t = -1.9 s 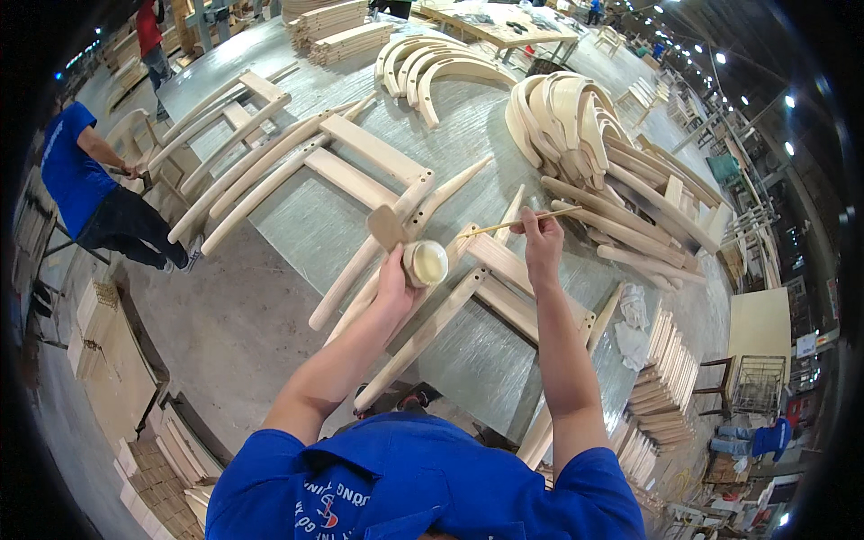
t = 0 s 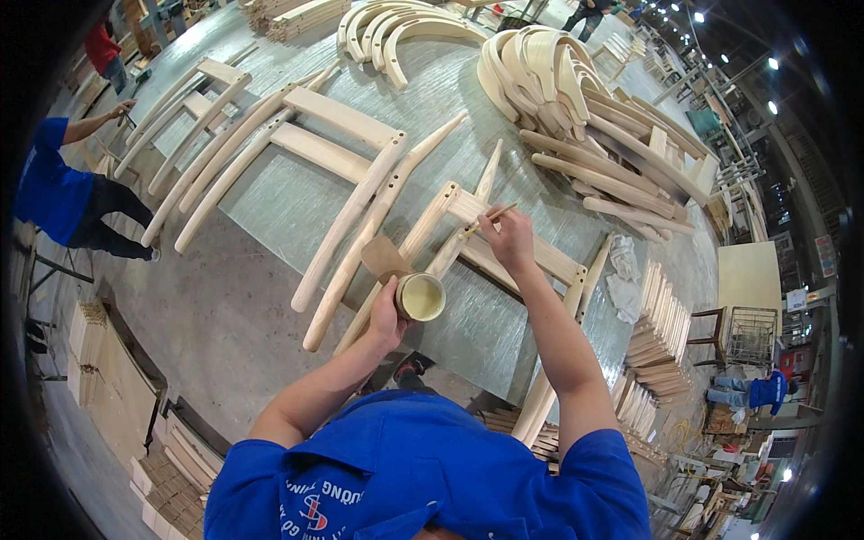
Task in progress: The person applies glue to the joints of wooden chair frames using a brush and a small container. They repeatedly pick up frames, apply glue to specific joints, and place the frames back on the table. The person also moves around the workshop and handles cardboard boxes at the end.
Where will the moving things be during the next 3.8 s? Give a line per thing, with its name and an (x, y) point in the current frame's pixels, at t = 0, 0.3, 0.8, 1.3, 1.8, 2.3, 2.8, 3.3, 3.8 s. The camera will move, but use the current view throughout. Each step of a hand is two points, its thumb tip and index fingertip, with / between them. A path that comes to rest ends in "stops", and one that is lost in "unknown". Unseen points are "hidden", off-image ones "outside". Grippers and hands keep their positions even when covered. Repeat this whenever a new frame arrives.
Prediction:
small glue cup with cardboard tab: (420, 297) (419, 297) (418, 297) (419, 297) (368, 331) (378, 305) (444, 301) (540, 306) (550, 304)
thin wooden glue brush: (489, 219) (496, 214) (488, 218) (487, 217) (485, 230) (521, 273) (517, 319) (581, 332) (633, 293)
left hand: (393, 277)/(415, 279) (392, 277)/(414, 278) (391, 277)/(414, 279) (391, 277)/(414, 279) (346, 296)/(363, 301) (348, 277)/(369, 277) (415, 268)/(439, 271) (524, 278)/(531, 285) (533, 283)/(540, 290)
right hand: (481, 219)/(488, 221) (492, 211)/(497, 215) (482, 216)/(488, 217) (478, 218)/(483, 221) (477, 233)/(478, 230) (535, 265)/(530, 272) (529, 309)/(524, 316) (595, 332)/(589, 343) (635, 288)/(634, 293)

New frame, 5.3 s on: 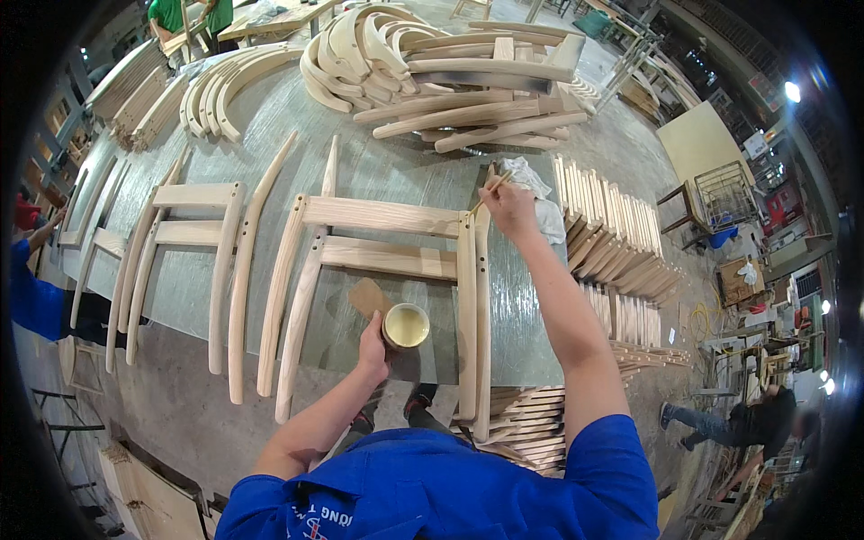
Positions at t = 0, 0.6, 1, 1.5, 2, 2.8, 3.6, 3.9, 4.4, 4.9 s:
small glue cup with cardboard tab: (405, 325) (396, 318) (412, 271) (432, 254) (451, 256) (409, 309) (401, 318) (400, 317) (401, 319) (526, 262)
thin wooden glue brush: (491, 190) (489, 201) (481, 241) (505, 258) (549, 245) (503, 248) (501, 242) (503, 242) (504, 247) (587, 300)
left hand: (376, 312)/(398, 313) (367, 302)/(386, 302) (372, 257)/(390, 256) (393, 243)/(418, 241) (415, 245)/(436, 248) (375, 299)/(399, 300) (368, 307)/(392, 308) (367, 306)/(391, 306) (368, 304)/(391, 306) (506, 239)/(507, 249)
right hand: (482, 190)/(489, 193) (481, 208)/(488, 205) (479, 235)/(485, 238) (521, 254)/(520, 257) (555, 237)/(551, 247) (500, 245)/(508, 245) (494, 241)/(502, 240) (499, 239)/(506, 239) (501, 252)/(508, 251) (588, 306)/(589, 298)

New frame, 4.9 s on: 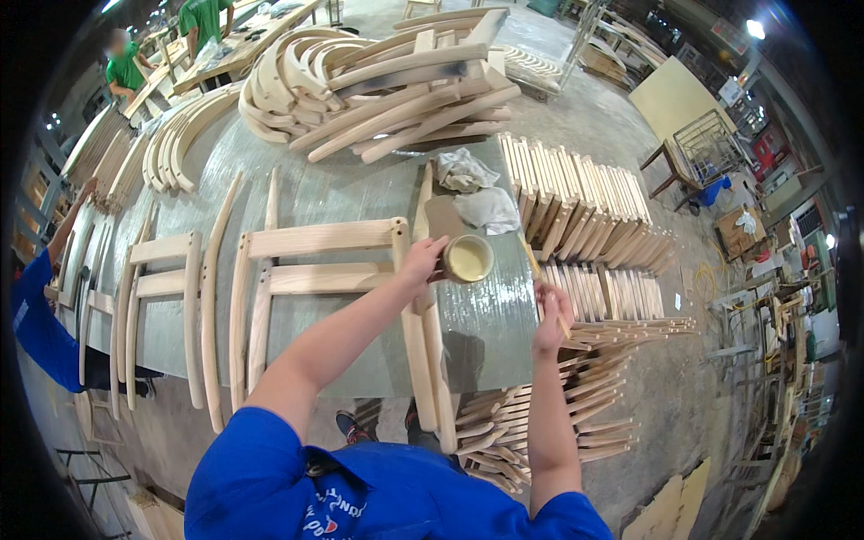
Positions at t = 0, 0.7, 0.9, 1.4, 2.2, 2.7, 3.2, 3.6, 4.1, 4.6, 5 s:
thin wooden glue brush: (544, 288) (500, 285) stops
left hand: (444, 237)/(449, 247) (316, 263)/(312, 265) (194, 368)/(187, 365) (257, 445)/(269, 446) (300, 468)/(300, 458) (315, 525)/(310, 495) (314, 524)/(305, 497) (292, 510)/(297, 490) (295, 516)/(295, 495) (291, 510)/(293, 486) unknown
right hand: (546, 294)/(545, 285) (510, 315)/(496, 298) (450, 326)/(439, 309) (231, 425)/(220, 419) (418, 431)/(415, 425) (431, 358)/(429, 336) (418, 347)/(414, 311) (419, 347)/(420, 308) (427, 344)/(420, 320) stops

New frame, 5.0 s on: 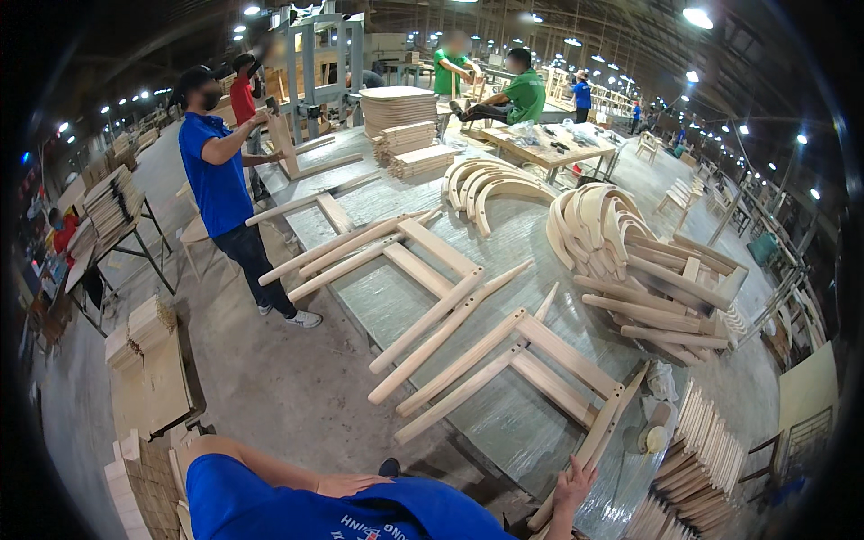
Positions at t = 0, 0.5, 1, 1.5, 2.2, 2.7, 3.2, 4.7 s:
short-legged wooden chair front frame: (567, 356) (567, 356) (567, 356) (567, 356) (567, 356) (567, 356) (567, 356) (478, 281)
long-legged wooden chair back frame: (553, 387) (553, 387) (553, 387) (553, 387) (553, 387) (553, 387) (553, 387) (479, 316)
short-legged wooden chair front frame: (439, 247) (439, 247) (439, 247) (439, 247) (439, 247) (439, 247) (413, 230) (377, 205)
long-legged wooden chair back frame: (420, 271) (420, 271) (420, 271) (420, 271) (420, 271) (417, 271) (395, 251) (364, 220)
right hand: (564, 475)/(573, 459) (549, 461)/(559, 442) (554, 466)/(563, 448) (553, 466)/(563, 448) (561, 476)/(570, 458) (563, 476)/(574, 456) (565, 478)/(575, 459) (544, 462)/(553, 451)

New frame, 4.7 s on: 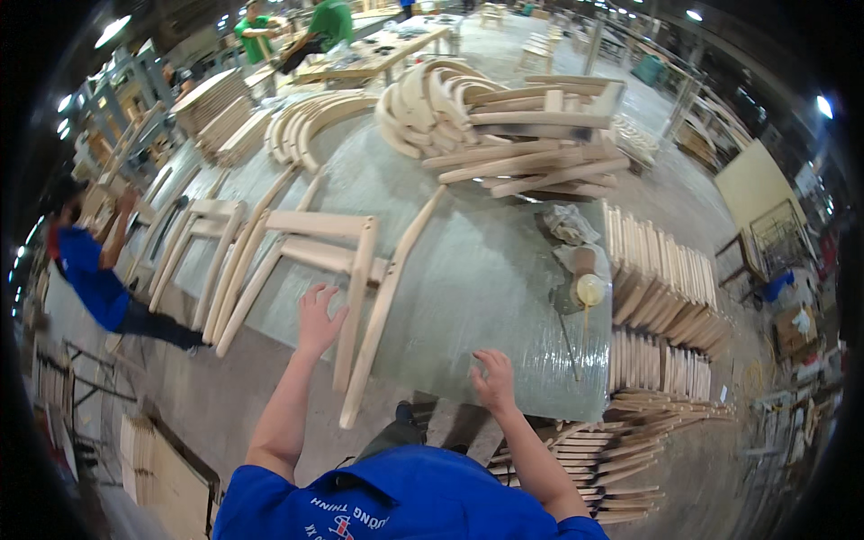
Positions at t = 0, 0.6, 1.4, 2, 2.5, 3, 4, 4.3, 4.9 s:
short-legged wooden chair front frame: (317, 224) (320, 226) (320, 226) (320, 226) (314, 224) (292, 231) stops
long-legged wooden chair back frame: (331, 258) (328, 256) (328, 256) (328, 256) (316, 259) (290, 266) stops
left hand: (344, 310)/(333, 289) (547, 163)/(553, 152) (354, 370)/(337, 353) (234, 353)/(225, 349) (243, 312)/(233, 302) (223, 316)/(215, 308) (215, 315)/(209, 306) (296, 375)/(286, 356) (389, 473)/(389, 460)
right hand: (474, 368)/(476, 353) (516, 367)/(519, 360) (551, 431)/(546, 426) (436, 387)/(434, 374) (387, 328)/(408, 309) (365, 332)/(380, 313) (448, 428)/(452, 412) (561, 537)/(573, 531) (544, 524)/(547, 522)

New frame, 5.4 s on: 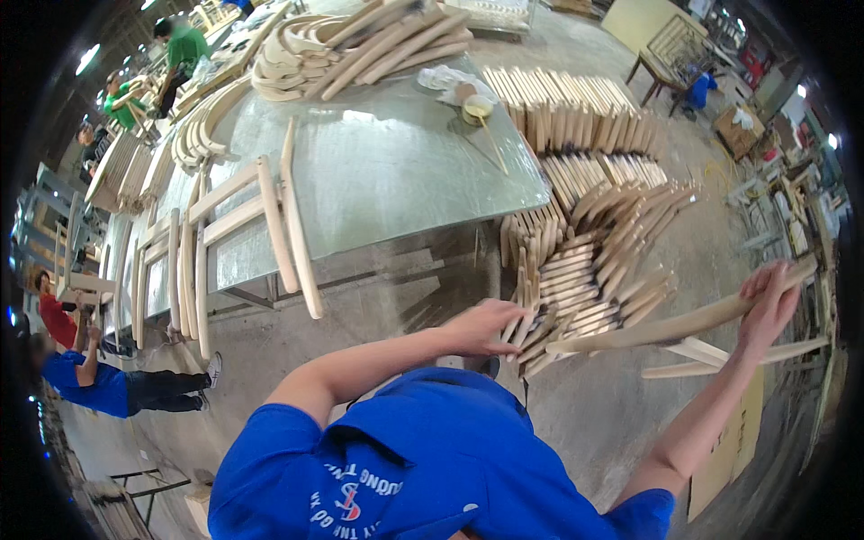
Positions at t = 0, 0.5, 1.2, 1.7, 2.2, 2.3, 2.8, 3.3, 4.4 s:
long-legged wooden chair back frame: (702, 348) (482, 184) (402, 173) (374, 194) (380, 187) (382, 186) (422, 185) (405, 188) (405, 188)
short-legged wooden chair front frame: outside outside outside outside outside outside outside outside (361, 53)
left hand: (516, 353)/(527, 310) (407, 278)/(398, 274) (323, 295)/(326, 310) (313, 303)/(315, 322) (284, 222)/(275, 214) (302, 160)/(298, 148) (409, 12)/(399, 11) outside (256, 165)/(299, 174)
right hand: (781, 265)/(771, 274) outside (523, 198)/(523, 184) (452, 192)/(461, 191) (459, 210)/(461, 178) (461, 211)/(462, 180) (473, 225)/(475, 200) (478, 207)/(479, 186) (526, 156)/(528, 146)

